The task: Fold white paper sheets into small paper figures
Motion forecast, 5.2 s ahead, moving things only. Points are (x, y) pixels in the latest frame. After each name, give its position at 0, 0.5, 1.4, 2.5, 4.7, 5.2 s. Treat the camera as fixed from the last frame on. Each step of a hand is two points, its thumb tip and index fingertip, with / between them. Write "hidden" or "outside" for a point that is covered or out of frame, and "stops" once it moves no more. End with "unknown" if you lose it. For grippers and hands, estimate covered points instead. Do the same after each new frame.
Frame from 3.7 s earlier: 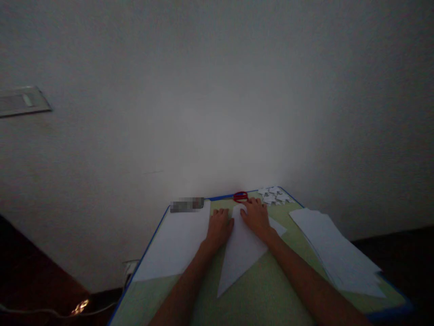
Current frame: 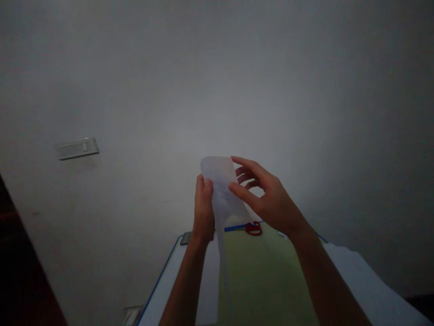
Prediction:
folded white paper triangle: (222, 195) (228, 188) (236, 212) (239, 228) (246, 195) (248, 198)
right hand: (231, 186)/(230, 161) (232, 184)/(228, 163) (232, 176)/(226, 172) (235, 177)/(232, 177) (231, 185)/(230, 193) (232, 189)/(236, 199)

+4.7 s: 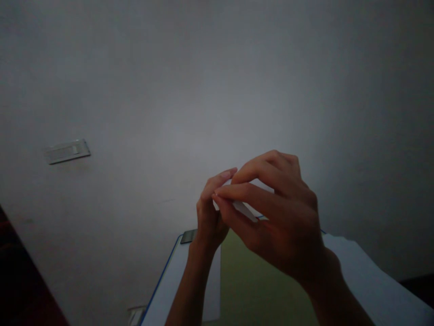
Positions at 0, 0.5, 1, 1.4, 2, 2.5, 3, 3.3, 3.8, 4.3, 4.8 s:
folded white paper triangle: (241, 206) (244, 210) (241, 224) (243, 202) (226, 197) (230, 199) (228, 200) (253, 253) (268, 292) (254, 262) (247, 259)
right hand: (223, 195)/(223, 204) (224, 200)/(229, 212) (233, 193)/(233, 199) (261, 178)/(258, 180) (273, 178)/(272, 165) (230, 206)/(223, 195) (240, 198)/(236, 193) (263, 267)/(251, 263) (295, 317)/(273, 303) (267, 267)/(259, 259) (255, 273)/(245, 255)

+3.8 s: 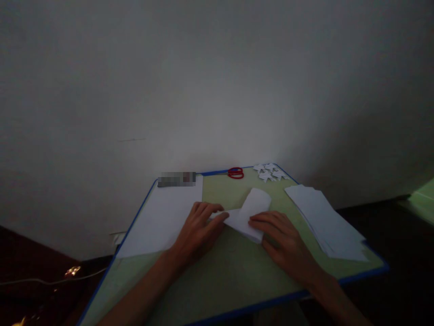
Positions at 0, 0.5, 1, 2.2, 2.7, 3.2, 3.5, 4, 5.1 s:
folded white paper triangle: (245, 217) (235, 196) (228, 194) (232, 200) (255, 212) (258, 204) (253, 201) stops
left hand: (221, 220)/(227, 216) (222, 204)/(221, 204) (231, 207)/(234, 202) (210, 196)/(211, 203) (237, 228)/(247, 217) (251, 230)/(256, 226) (253, 234)/(267, 235) stops
right hand: (264, 232)/(249, 225) (249, 199)/(243, 192) (235, 205)/(228, 190) (246, 205)/(238, 193) (283, 221)/(283, 198) (277, 217)/(280, 195) (282, 226)/(277, 200) (276, 229)/(269, 227) (281, 228)/(265, 231)

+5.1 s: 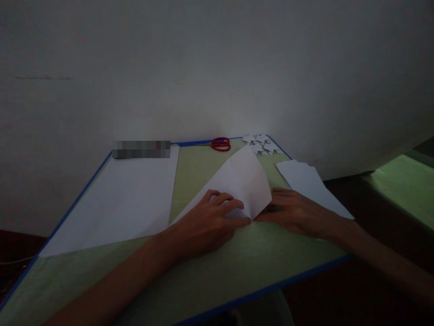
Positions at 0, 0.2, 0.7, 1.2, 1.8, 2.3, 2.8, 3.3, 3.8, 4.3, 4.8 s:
left hand: (232, 227)/(252, 224) (232, 226)/(251, 223) (232, 227)/(252, 225) (232, 228)/(252, 226) (231, 229)/(251, 227) (232, 227)/(249, 225) (232, 227)/(249, 225) (232, 229)/(249, 227) (234, 228)/(249, 225) (236, 228)/(238, 230) (234, 227)/(245, 226)
right hand: (268, 215)/(249, 220) (264, 218)/(250, 221) (265, 218)/(250, 219) (262, 220)/(246, 222) (261, 221)/(246, 223) (261, 218)/(249, 221) (259, 218)/(251, 222) (262, 221)/(249, 227) (265, 213)/(249, 222) (257, 209)/(247, 218) (259, 206)/(257, 215)

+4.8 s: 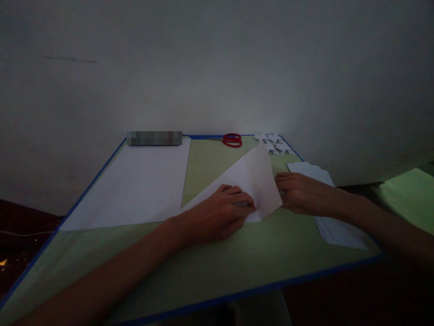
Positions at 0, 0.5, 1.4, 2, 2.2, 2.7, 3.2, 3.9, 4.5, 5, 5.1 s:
right hand: (271, 201)/(268, 210) (269, 200)/(260, 209) (267, 199)/(260, 209) (269, 196)/(262, 205) (267, 195)/(255, 204) (271, 195)/(271, 206) (267, 194)/(259, 202) (265, 191)/(257, 197) (268, 192)/(265, 202) (266, 189)/(258, 198) (268, 189)/(264, 200)

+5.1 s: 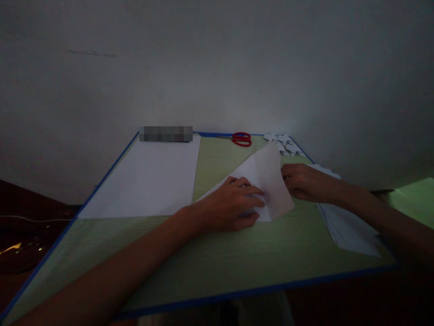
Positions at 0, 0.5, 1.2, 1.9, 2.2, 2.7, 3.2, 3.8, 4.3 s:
folded white paper triangle: (256, 181) (252, 179) (258, 187) (257, 188) (254, 187) (254, 188) (265, 210) (264, 210) (262, 215)
right hand: (279, 187)/(274, 198) (274, 184)/(264, 192) (280, 194)/(278, 203) (278, 192)/(271, 200) (277, 188)/(268, 195) (276, 181)/(267, 188) (278, 188)/(278, 197) (280, 192)/(279, 202) (275, 184)/(270, 191)

